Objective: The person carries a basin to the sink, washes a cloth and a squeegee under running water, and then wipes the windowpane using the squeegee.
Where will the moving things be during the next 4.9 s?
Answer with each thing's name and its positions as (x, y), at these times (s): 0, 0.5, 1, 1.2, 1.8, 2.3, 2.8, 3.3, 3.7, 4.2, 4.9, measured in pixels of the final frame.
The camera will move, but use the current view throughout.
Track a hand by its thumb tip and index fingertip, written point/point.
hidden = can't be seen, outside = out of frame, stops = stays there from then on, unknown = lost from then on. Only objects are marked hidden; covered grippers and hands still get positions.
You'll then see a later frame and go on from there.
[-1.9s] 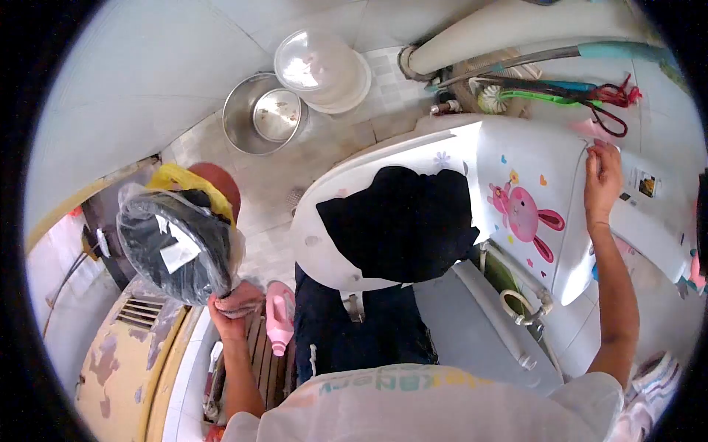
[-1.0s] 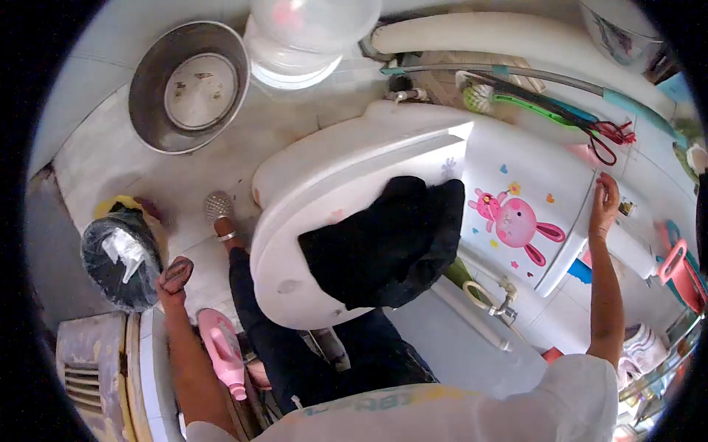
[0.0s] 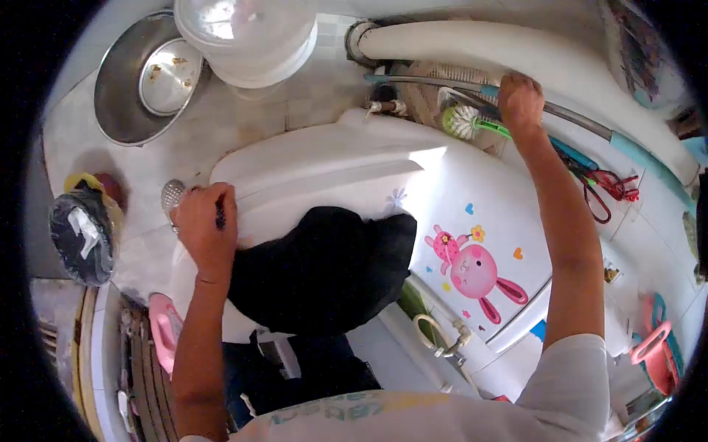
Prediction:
light blue squeegee: hidden hidden hidden hidden hidden hidden (405, 63) (419, 76) (435, 89) (438, 73) (472, 71)
pink and gray cloth: (220, 214) (217, 212) (216, 211) (215, 208) (210, 188) (205, 183) (211, 176) (218, 173) (211, 176) (211, 178) (210, 185)
beige perforated plastic basket: (454, 88) (460, 85) (473, 91) (462, 88) (462, 85) (460, 84) (546, 105) stops
left hand: (229, 193)/(225, 188) (226, 190)/(223, 186) (225, 193)/(221, 188) (225, 192)/(222, 186) (224, 194)/(221, 187) (221, 199)/(219, 187) (226, 188)/(212, 173) (227, 195)/(212, 163) (219, 199)/(216, 190) (220, 191)/(219, 190) (221, 191)/(222, 181)
right hand: (507, 89)/(508, 86) (494, 85)/(505, 67) (500, 109)/(527, 115) (495, 99)/(514, 91) (486, 88)/(498, 68) (467, 82)/(464, 73) (425, 72)/(419, 59) (433, 82)/(436, 77) (451, 96)/(454, 91) (457, 78)/(457, 68) (492, 77)/(494, 65)

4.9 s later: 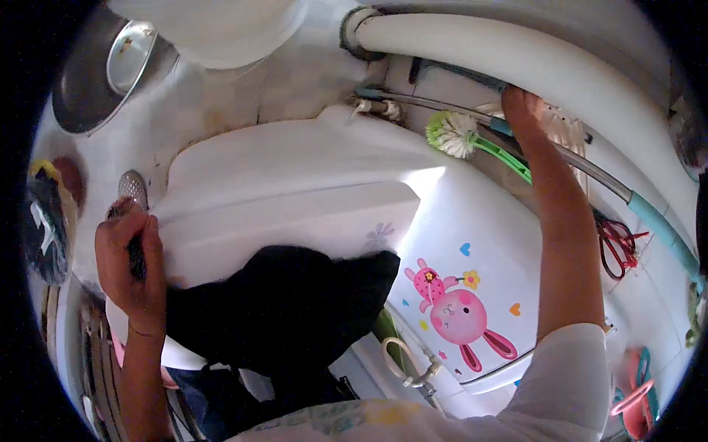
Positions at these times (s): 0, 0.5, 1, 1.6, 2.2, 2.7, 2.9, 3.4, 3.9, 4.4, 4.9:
light blue squeegee: (487, 81) (468, 81) (448, 82) (345, 98) (399, 166) outside outside outside outside outside outside
pink and gray cloth: (126, 217) (132, 214) (129, 205) (126, 217) (141, 246) hidden hidden outside outside outside hidden
right hand: (509, 91)/(513, 78) (515, 87)/(522, 75) (475, 87)/(473, 78) (400, 103)/(398, 85) (505, 289)/(512, 237) outside outside outside outside outside outside

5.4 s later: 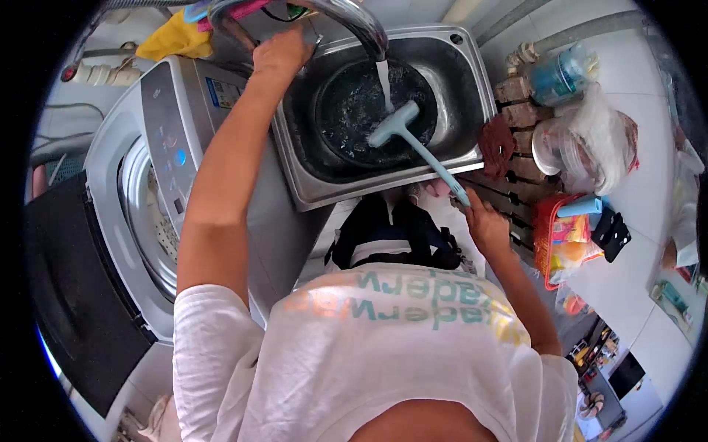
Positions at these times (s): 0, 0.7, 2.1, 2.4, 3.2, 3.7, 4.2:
light blue squeegee: (440, 170) (413, 139) (438, 187) (449, 182) (411, 126) (410, 101) (410, 101)
pink and gray cloth: hidden hidden (293, 159) (295, 160) (319, 175) (335, 164) (341, 168)
left hand: (309, 45)/(296, 35) (297, 38)/(299, 29) (299, 97)/(294, 113) (309, 100)/(300, 117) (318, 140)/(317, 141) (329, 132)/(328, 136) (335, 133)/(333, 136)
right hand: (470, 209)/(472, 189) (447, 172)/(447, 156) (482, 192)/(464, 194) (493, 198)/(473, 198) (439, 122)/(444, 106) (425, 102)/(439, 102) (432, 99)/(453, 103)

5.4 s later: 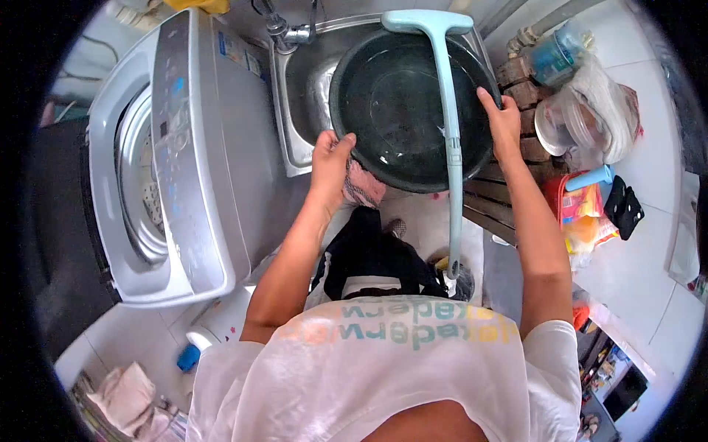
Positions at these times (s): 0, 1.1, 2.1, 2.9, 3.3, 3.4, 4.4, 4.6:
light blue squeegee: (451, 133) (475, 347) (523, 411) (571, 397) (591, 392) (595, 389) (588, 409) (579, 418)
dark round basin: (414, 108) (453, 287) (519, 370) (565, 365) (586, 366) (591, 364) (586, 393) (577, 404)
pink and gray cloth: (363, 186) (356, 314) (492, 358) (561, 350) (585, 353) (592, 350) (599, 374) (592, 387)
left hand: (352, 135)/(349, 139) (381, 295)/(378, 291) (508, 355)/(509, 352) (572, 349)/(571, 347) (594, 349)/(594, 347) (600, 347)/(600, 345) (599, 376)/(600, 376) (590, 391)/(590, 391)
right hand: (480, 91)/(489, 99) (496, 291)/(502, 289) (520, 387)/(511, 386) (554, 385)/(546, 383) (576, 383)/(569, 380) (579, 381)/(573, 379) (570, 408)/(567, 405) (558, 418)/(555, 416)

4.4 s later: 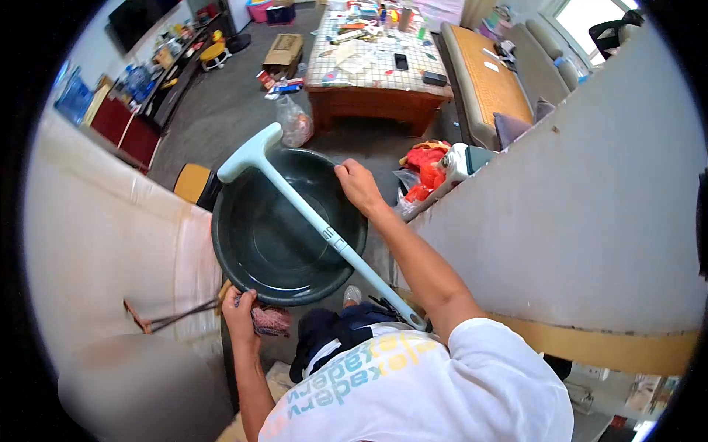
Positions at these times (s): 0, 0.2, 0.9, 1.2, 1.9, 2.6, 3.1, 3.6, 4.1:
light blue squeegee: (315, 219) (333, 163) (417, 64) (444, 51) (482, 37) (519, 48) (532, 54) (524, 46) (495, 27)
dark round basin: (289, 227) (304, 161) (398, 57) (430, 43) (470, 30) (509, 43) (521, 49) (513, 42) (484, 24)
pink and gray cloth: (271, 320) (262, 238) (351, 66) (385, 44) (436, 16) (486, 32) (501, 37) (496, 35) (473, 23)
left hand: (252, 291)/(250, 292) (258, 205)/(257, 203) (358, 55)/(356, 56) (392, 36)/(393, 37) (445, 13)/(447, 16) (490, 31)/(489, 32) (506, 35)/(505, 36) (499, 29)/(498, 32) (474, 20)/(471, 21)
right hand: (339, 167)/(341, 172) (364, 121)/(365, 129) (448, 65)/(446, 71) (472, 54)/(471, 61) (506, 51)/(503, 57) (535, 59)/(534, 63) (545, 67)/(543, 69) (536, 55)/(534, 58) (501, 31)/(502, 34)

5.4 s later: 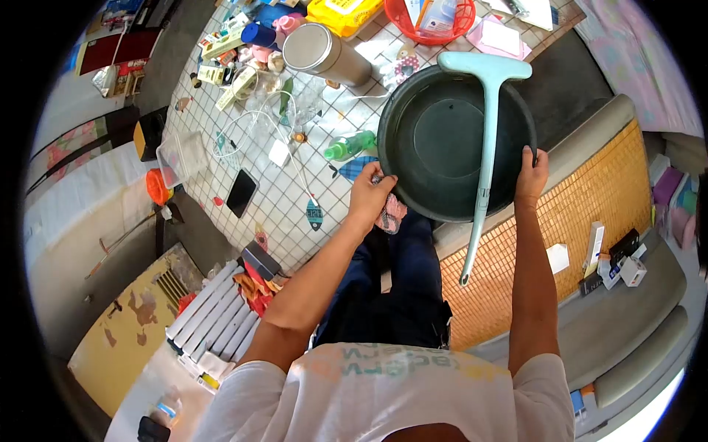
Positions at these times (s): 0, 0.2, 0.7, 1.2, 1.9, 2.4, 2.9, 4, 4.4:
light blue squeegee: (487, 166) (487, 170) (483, 166) (464, 161) (432, 161) (434, 160) (432, 161) (431, 156) (432, 149)
dark round basin: (457, 143) (455, 142) (449, 140) (432, 132) (413, 127) (413, 125) (412, 128) (406, 121) (406, 121)
small green bottle: (352, 145) (352, 145) (347, 150) (298, 126) (280, 64) stops
steel thermos: (327, 56) (327, 56) (327, 56) (327, 56) (327, 56) (327, 56) (310, 60) (229, 143) (226, 146)
left hand: (393, 179)/(391, 174) (383, 185)/(371, 170) (356, 160)/(339, 132) (277, 125)/(275, 120) (264, 58)/(254, 52) (304, 65)/(262, 32) (303, 80)/(269, 34) (217, 156)/(190, 136) (213, 168)/(182, 143)
right hand: (527, 148)/(527, 153) (527, 145)/(527, 150) (522, 149)/(522, 154) (510, 151)/(511, 156) (485, 163)/(487, 168) (486, 163)/(487, 167) (485, 161)/(488, 165) (487, 167)/(500, 160) (399, 209)/(422, 184)

